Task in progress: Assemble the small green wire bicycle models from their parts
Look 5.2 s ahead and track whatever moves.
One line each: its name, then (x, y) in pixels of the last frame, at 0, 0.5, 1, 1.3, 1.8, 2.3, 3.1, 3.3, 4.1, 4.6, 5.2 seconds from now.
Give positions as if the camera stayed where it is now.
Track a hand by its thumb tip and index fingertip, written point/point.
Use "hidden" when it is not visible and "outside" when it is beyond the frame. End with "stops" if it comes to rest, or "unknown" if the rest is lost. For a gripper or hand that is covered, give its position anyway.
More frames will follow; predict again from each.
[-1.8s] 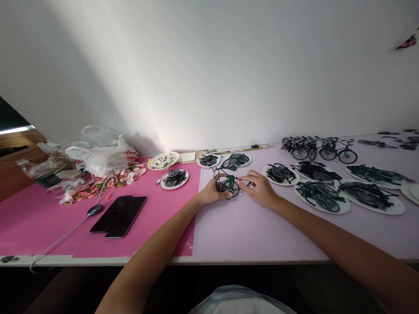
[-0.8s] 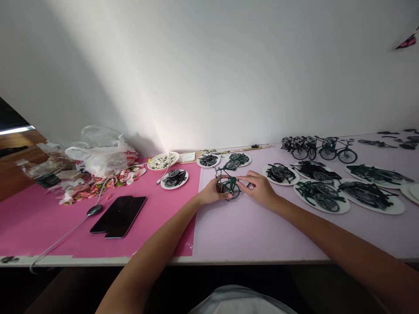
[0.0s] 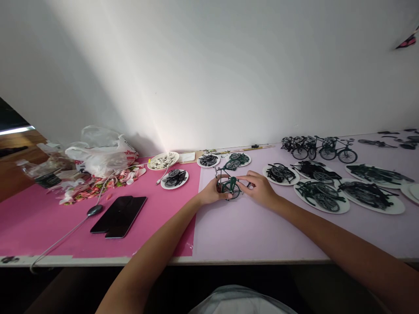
left hand: (234, 197)/(229, 178) (233, 197)/(230, 180) (233, 197)/(230, 180) (233, 197)/(230, 180) (234, 197)/(230, 180) (236, 195)/(230, 180) (236, 194)/(232, 190) (236, 193)/(232, 188) (235, 193)/(232, 190) (235, 193)/(232, 189) (234, 197)/(230, 194)
right hand: (239, 183)/(235, 179) (239, 183)/(235, 179) (239, 182)/(235, 180) (239, 183)/(235, 179) (239, 183)/(235, 180) (246, 176)/(240, 169) (242, 179)/(237, 178) (241, 180)/(237, 178) (240, 180)/(237, 178) (240, 179)/(239, 179) (249, 173)/(250, 170)

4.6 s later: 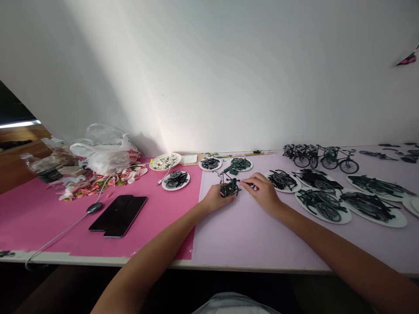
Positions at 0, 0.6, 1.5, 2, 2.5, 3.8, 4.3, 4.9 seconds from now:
small green bicycle model: (229, 186) (231, 186) (237, 180) stops
left hand: (237, 198)/(233, 193) (236, 201)/(232, 198) (234, 192)/(231, 188) (228, 183)/(226, 184) (228, 184)/(226, 185) stops
right hand: (242, 184)/(241, 183) (252, 178)/(252, 175) (254, 172)/(257, 181) (252, 175)/(253, 182) (251, 176)/(252, 183) stops

